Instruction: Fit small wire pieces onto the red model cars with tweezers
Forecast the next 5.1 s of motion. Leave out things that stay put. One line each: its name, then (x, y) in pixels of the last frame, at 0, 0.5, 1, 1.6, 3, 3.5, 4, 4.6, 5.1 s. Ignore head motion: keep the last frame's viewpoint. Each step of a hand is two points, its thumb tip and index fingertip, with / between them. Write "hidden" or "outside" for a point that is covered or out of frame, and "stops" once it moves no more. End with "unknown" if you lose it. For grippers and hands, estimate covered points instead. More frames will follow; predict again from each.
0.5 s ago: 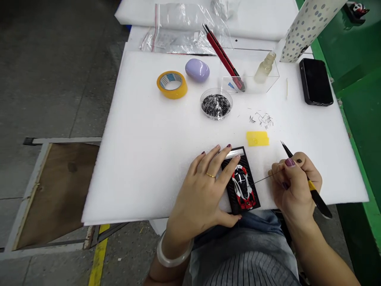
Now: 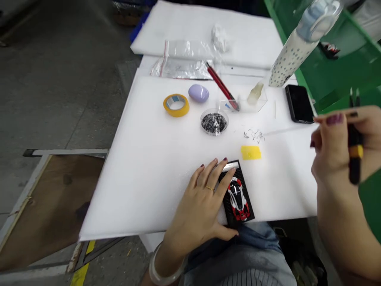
red and white model car on black base: (238, 195) (240, 198) (242, 201) (243, 194) (244, 195) (243, 195) (243, 195) (244, 194) (245, 198)
black tweezers with yellow band: (355, 141) (306, 85) (340, 105) (279, 117) (286, 114) (287, 113) (289, 115) (302, 124) (290, 155)
long glue needle with black ball head: (310, 125) (259, 77) stops
left hand: (237, 234)/(234, 169) (238, 232)/(236, 172) (255, 241)/(241, 172) (240, 195)/(240, 175) (240, 195)/(241, 176) (242, 195)/(241, 176) (237, 193)/(241, 176) (244, 201)/(241, 175) (243, 206)/(240, 175)
right hand: (325, 112)/(319, 126) (285, 63)/(287, 72) (291, 101)/(289, 96) (252, 127)/(258, 131) (252, 125)/(265, 131) (254, 123)/(265, 129) (255, 123)/(265, 130) (266, 132)/(274, 135) (258, 154)/(267, 159)

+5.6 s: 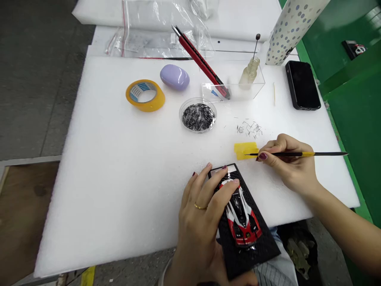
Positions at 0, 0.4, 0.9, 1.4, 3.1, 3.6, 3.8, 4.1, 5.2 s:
red and white model car on black base: (240, 214) (242, 207) (245, 207) (247, 209) (249, 212) (249, 213) (248, 213) (249, 213) (345, 159)
black tweezers with yellow band: (298, 154) (320, 188) (303, 200) hidden hidden hidden hidden (292, 201) outside
left hand: (232, 216)/(236, 183) (230, 205)/(230, 177) (231, 199)/(231, 179) (232, 199)/(232, 179) (229, 195)/(232, 179) (227, 196)/(231, 179) (228, 197)/(232, 180) (228, 198)/(231, 180) (240, 203)/(224, 173)
right hand: (259, 154)/(270, 160) (291, 180)/(302, 192) (275, 198)/(284, 205) unknown

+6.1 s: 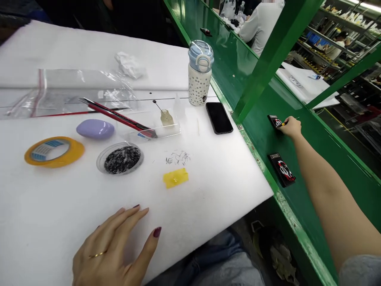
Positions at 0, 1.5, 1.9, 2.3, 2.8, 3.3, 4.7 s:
red and white model car on black base: (276, 122) (145, 245) (149, 244) (146, 245) (97, 256) (115, 241) (123, 228)
black tweezers with yellow band: (285, 123) (206, 222) (209, 219) (216, 215) (178, 104) (182, 105) (183, 132)
long glue needle with black ball head: hidden (180, 216) (187, 212) (193, 207) (147, 100) (154, 106) (159, 106)
left hand: (149, 227)/(146, 211) (178, 270)/(160, 213) (177, 265)/(158, 213) (175, 265)/(159, 213) outside/(147, 208) (144, 251)/(144, 211) (142, 227)/(150, 212)
right hand: (280, 129)/(286, 123) (185, 196)/(203, 208) (188, 199)/(204, 212) (196, 192)/(213, 202) (151, 86)/(169, 104) (153, 99)/(164, 100) (167, 152)/(170, 153)

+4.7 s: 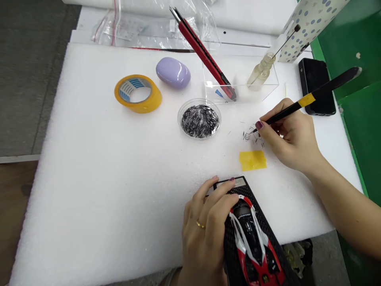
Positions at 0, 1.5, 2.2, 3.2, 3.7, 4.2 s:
red and white model car on black base: (252, 238) (250, 238) (251, 229) (257, 228) stops
black tweezers with yellow band: (305, 101) (319, 169) (337, 232) (326, 227) (328, 231) (329, 232)
left hand: (232, 215)/(238, 199) (243, 223)/(240, 199) (245, 228)/(246, 202) (256, 248)/(248, 206) (246, 236)/(248, 205) (245, 229)/(247, 204)
right hand: (255, 126)/(262, 129) (265, 167)/(276, 172) (292, 218)/(306, 232) (283, 220)/(299, 231) (284, 225)/(300, 237) (286, 224)/(301, 237)

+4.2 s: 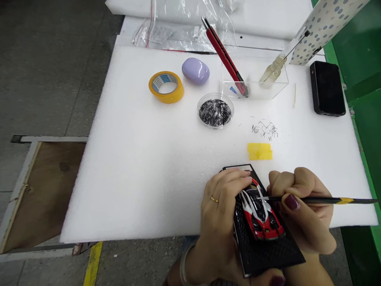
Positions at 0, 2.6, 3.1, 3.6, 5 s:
black tweezers with yellow band: (321, 200) outside hidden hidden outside
right hand: (285, 195)/(298, 207) (362, 172)/(367, 168) unknown

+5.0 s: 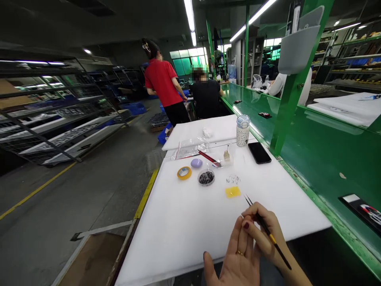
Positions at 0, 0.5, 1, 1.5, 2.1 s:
black tweezers with yellow band: (268, 233) (270, 231) (249, 224) (218, 218) (196, 203)
left hand: (205, 247)/(236, 222) (222, 248)/(245, 221) unknown
right hand: (241, 221)/(242, 222) (247, 215)/(247, 220) (259, 239)/(234, 213) (261, 176)/(255, 168) (255, 160)/(265, 147)

